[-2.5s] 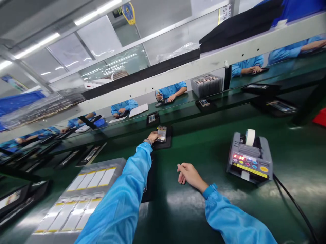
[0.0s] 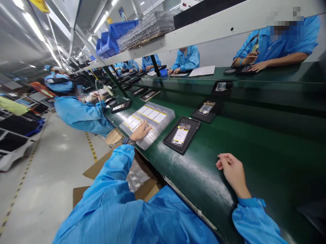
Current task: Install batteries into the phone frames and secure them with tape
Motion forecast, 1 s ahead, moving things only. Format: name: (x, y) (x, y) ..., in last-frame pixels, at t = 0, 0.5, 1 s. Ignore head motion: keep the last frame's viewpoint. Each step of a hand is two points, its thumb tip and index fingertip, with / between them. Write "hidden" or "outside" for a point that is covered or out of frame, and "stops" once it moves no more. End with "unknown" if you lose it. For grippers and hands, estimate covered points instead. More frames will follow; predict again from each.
left hand: (150, 128)/(147, 123) (139, 124)/(137, 123) (138, 113)/(136, 113)

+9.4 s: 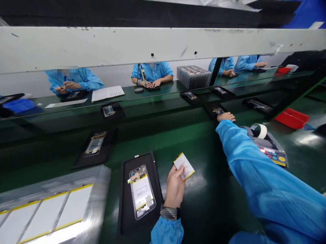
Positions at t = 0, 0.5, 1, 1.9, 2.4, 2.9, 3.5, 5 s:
open phone frame: (218, 111) (208, 113) (197, 116) (184, 157) (182, 161) (187, 165) (187, 169) (186, 174)
white battery with yellow edges: (184, 167) (182, 167) (178, 164) (184, 166) (186, 166) (191, 171) (192, 178) (195, 181)
left hand: (184, 166)/(182, 160) (184, 167)/(182, 162) (180, 163)/(172, 161) (186, 167)/(178, 160) (183, 167)/(179, 162) (193, 173)/(185, 170) (192, 166)/(191, 169) (193, 167)/(191, 172)

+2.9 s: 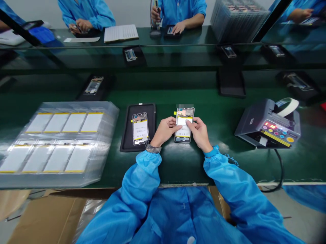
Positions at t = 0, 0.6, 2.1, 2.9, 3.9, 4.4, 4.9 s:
open phone frame: (184, 125) (183, 127) (181, 131) (179, 126) (188, 124) (183, 123) (183, 124)
white battery with yellow edges: (184, 126) (183, 131) (184, 134) (182, 128) (186, 128) (183, 125) (183, 125)
small piece of tape: (263, 142) (263, 142) (263, 142) (263, 142) (236, 142) (190, 134) (190, 135)
left hand: (184, 127)/(179, 124) (186, 121)/(184, 125) (187, 123)/(184, 127) (184, 121)/(182, 120) (186, 126)/(185, 121) (188, 124)/(183, 119) (187, 124)/(183, 119)
right hand: (187, 121)/(189, 121) (188, 122)/(190, 128) (188, 123)/(193, 131) (268, 146)/(267, 150) (230, 142)/(230, 143) (189, 134)/(192, 136) (190, 134)/(192, 136)

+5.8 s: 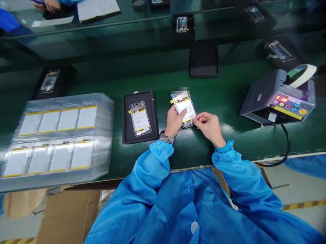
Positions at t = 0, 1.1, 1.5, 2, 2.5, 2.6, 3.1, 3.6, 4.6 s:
open phone frame: (184, 109) (183, 109) (184, 108) (193, 105) (204, 94) (205, 92) (209, 80) (190, 57) (170, 61)
white battery with yellow edges: (185, 110) (183, 110) (185, 109) (192, 107) (203, 96) (204, 94) (208, 82) (189, 59) (170, 63)
left hand: (189, 108)/(184, 105) (188, 108)/(183, 103) (187, 108)/(182, 103) (191, 106)/(184, 101) (202, 97)/(193, 90) (202, 97)/(194, 90) (204, 83)/(194, 76) (188, 51)/(184, 52) (70, 138)/(59, 138)
right hand: (191, 120)/(195, 122) (185, 115)/(190, 118) (184, 115)/(190, 119) (181, 117)/(190, 116) (185, 108)/(190, 107) (186, 108)/(191, 106) (199, 94)/(196, 100) (197, 96)/(194, 103) (195, 108)/(195, 110)

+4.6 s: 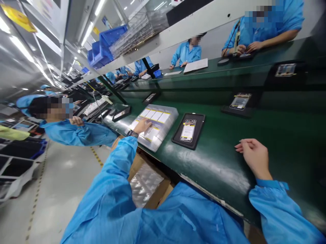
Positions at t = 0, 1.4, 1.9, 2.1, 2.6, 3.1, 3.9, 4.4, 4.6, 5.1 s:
open phone frame: outside outside outside outside (239, 114) (218, 130) (222, 134) (227, 138) (225, 139) (223, 139)
white battery with yellow edges: hidden hidden (190, 145) (200, 145) (211, 128) (217, 132) (221, 136) (225, 142) (223, 143) (222, 143)
right hand: (241, 141)/(240, 143) outside unknown

